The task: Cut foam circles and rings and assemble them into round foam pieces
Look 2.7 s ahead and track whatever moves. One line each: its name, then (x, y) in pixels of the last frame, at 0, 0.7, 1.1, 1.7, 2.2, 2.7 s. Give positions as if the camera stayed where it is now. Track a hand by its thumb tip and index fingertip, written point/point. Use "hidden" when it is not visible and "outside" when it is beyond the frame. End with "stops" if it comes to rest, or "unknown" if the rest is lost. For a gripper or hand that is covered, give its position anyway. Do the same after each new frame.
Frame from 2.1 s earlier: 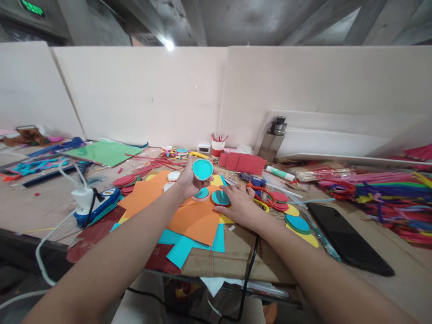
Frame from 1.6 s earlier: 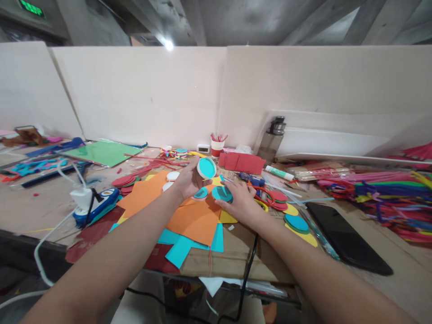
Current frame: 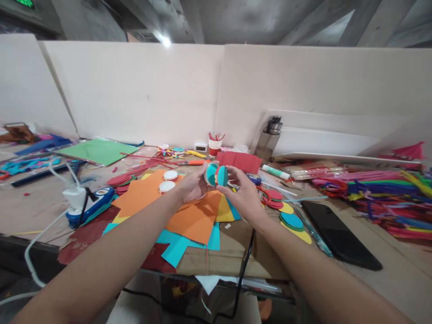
white round cap with teal foam insert: (211, 175) (213, 171) (217, 174) (219, 174) (220, 178) (214, 174)
left hand: (209, 162)/(221, 162) (209, 160)/(221, 165) (219, 174)/(223, 162) (222, 184)/(225, 164) (220, 179)/(225, 167) (207, 160)/(221, 169)
right hand: (218, 185)/(224, 167) (232, 170)/(231, 165) (226, 175)/(227, 167) (221, 180)/(224, 167) stops

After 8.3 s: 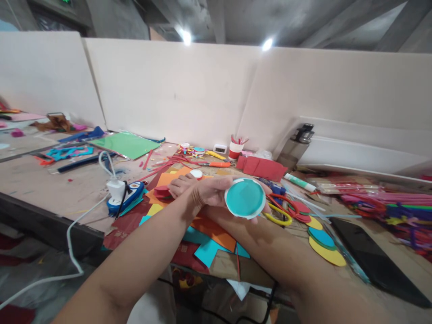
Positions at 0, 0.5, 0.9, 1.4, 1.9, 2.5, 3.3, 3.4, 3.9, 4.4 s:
white round cap with teal foam insert: hidden (244, 199) (232, 176) (227, 161) (233, 170) (230, 170) (233, 173) (235, 173) (237, 174) (239, 172)
red foam circle: hidden hidden hidden (250, 162) (240, 166) (235, 168) (235, 170) (237, 171) (239, 172) (239, 173)

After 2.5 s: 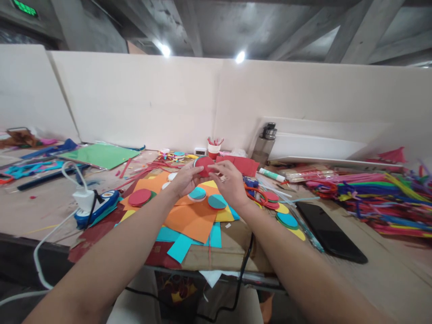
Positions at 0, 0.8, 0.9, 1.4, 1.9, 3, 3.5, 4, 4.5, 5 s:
white round cap with teal foam insert: (201, 167) (205, 170) (206, 170) (208, 171) (210, 169) (205, 174) (206, 174) (205, 172) stops
red foam circle: (205, 166) (207, 167) (208, 168) (210, 169) (211, 170) (206, 174) (208, 173) (210, 174) (204, 169) (203, 170)
left hand: (206, 167)/(208, 161) (209, 165)/(211, 163) (209, 166)/(213, 164) (213, 173)/(215, 167) (201, 158)/(214, 166) (198, 158)/(216, 166) (202, 161)/(216, 161) unknown
right hand: (211, 172)/(207, 167) (214, 169)/(214, 165) (213, 170)/(213, 168) (215, 168)/(216, 172) (216, 169)/(216, 172) (208, 177)/(209, 164) (209, 177)/(210, 165) (211, 177)/(214, 168) (211, 174)/(212, 166) (206, 180)/(205, 176)

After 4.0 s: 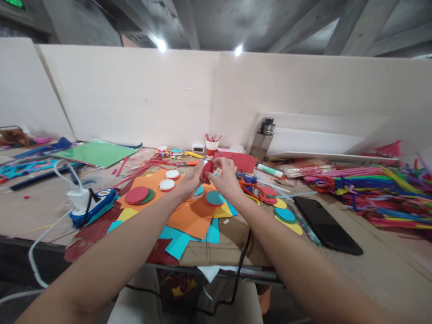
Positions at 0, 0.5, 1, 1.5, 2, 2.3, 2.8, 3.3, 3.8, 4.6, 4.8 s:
white round cap with teal foam insert: (202, 168) (201, 167) (200, 168) (201, 172) (203, 172) (200, 168) (178, 159) (187, 163) (187, 161) (207, 171) (204, 169)
red foam circle: (208, 170) (202, 166) (200, 166) (203, 164) (206, 164) (213, 160) (195, 182) (194, 197) (198, 191) (212, 170) (206, 169)
right hand: (208, 173)/(212, 164) (209, 171)/(210, 162) (204, 177)/(203, 172) (209, 173)/(205, 167) (215, 169)/(206, 162) (220, 162)/(217, 159) (205, 181)/(198, 182) (199, 201)/(194, 186) (196, 197)/(197, 183) (207, 177)/(212, 160) (207, 176)/(210, 161)

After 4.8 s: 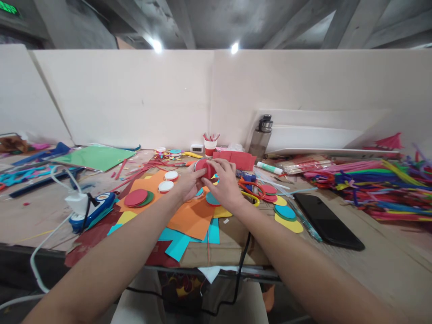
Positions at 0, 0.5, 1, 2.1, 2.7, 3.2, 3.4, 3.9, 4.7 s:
white round cap with teal foam insert: (202, 169) (207, 168) (208, 172) (190, 165) (205, 178) (202, 174) (203, 176) (205, 177) (201, 175)
red foam circle: (205, 169) (208, 168) (208, 172) (190, 164) (205, 178) (202, 174) (204, 176) (205, 178) (202, 175)
left hand: (210, 168)/(209, 162) (214, 172)/(213, 166) (215, 174)/(214, 170) (191, 162)/(188, 161) (210, 173)/(208, 176) (195, 158)/(211, 169) (197, 158)/(209, 173) (199, 159)/(210, 177) (192, 157)/(210, 168)
right hand: (206, 177)/(208, 161) (215, 168)/(215, 168) (214, 169)/(214, 171) (220, 166)/(220, 163) (201, 187)/(203, 168) (201, 182)/(207, 164) (206, 177)/(207, 165) (209, 178)/(205, 169) (206, 179)/(206, 165)

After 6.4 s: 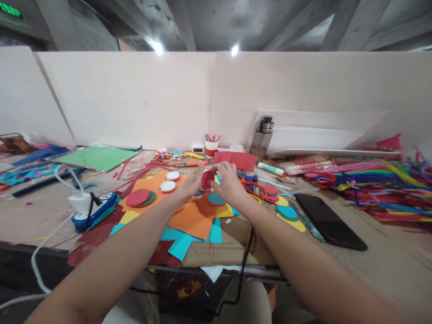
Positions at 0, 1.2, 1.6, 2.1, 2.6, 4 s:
white round cap with teal foam insert: (207, 180) (208, 181) (209, 181) (208, 181) (208, 182) (194, 184)
red foam circle: (207, 180) (209, 182) (209, 182) (208, 183) (208, 183) (213, 197)
left hand: (205, 163)/(212, 186) (209, 164)/(213, 188) (209, 164)/(218, 184) (209, 166)/(216, 182) (210, 165)/(216, 182) (199, 171)/(197, 179)
right hand: (211, 180)/(211, 174) (213, 182)/(214, 177) (215, 182)/(215, 178) (214, 180)/(215, 178) (212, 179)/(215, 178) (216, 189)/(214, 189)

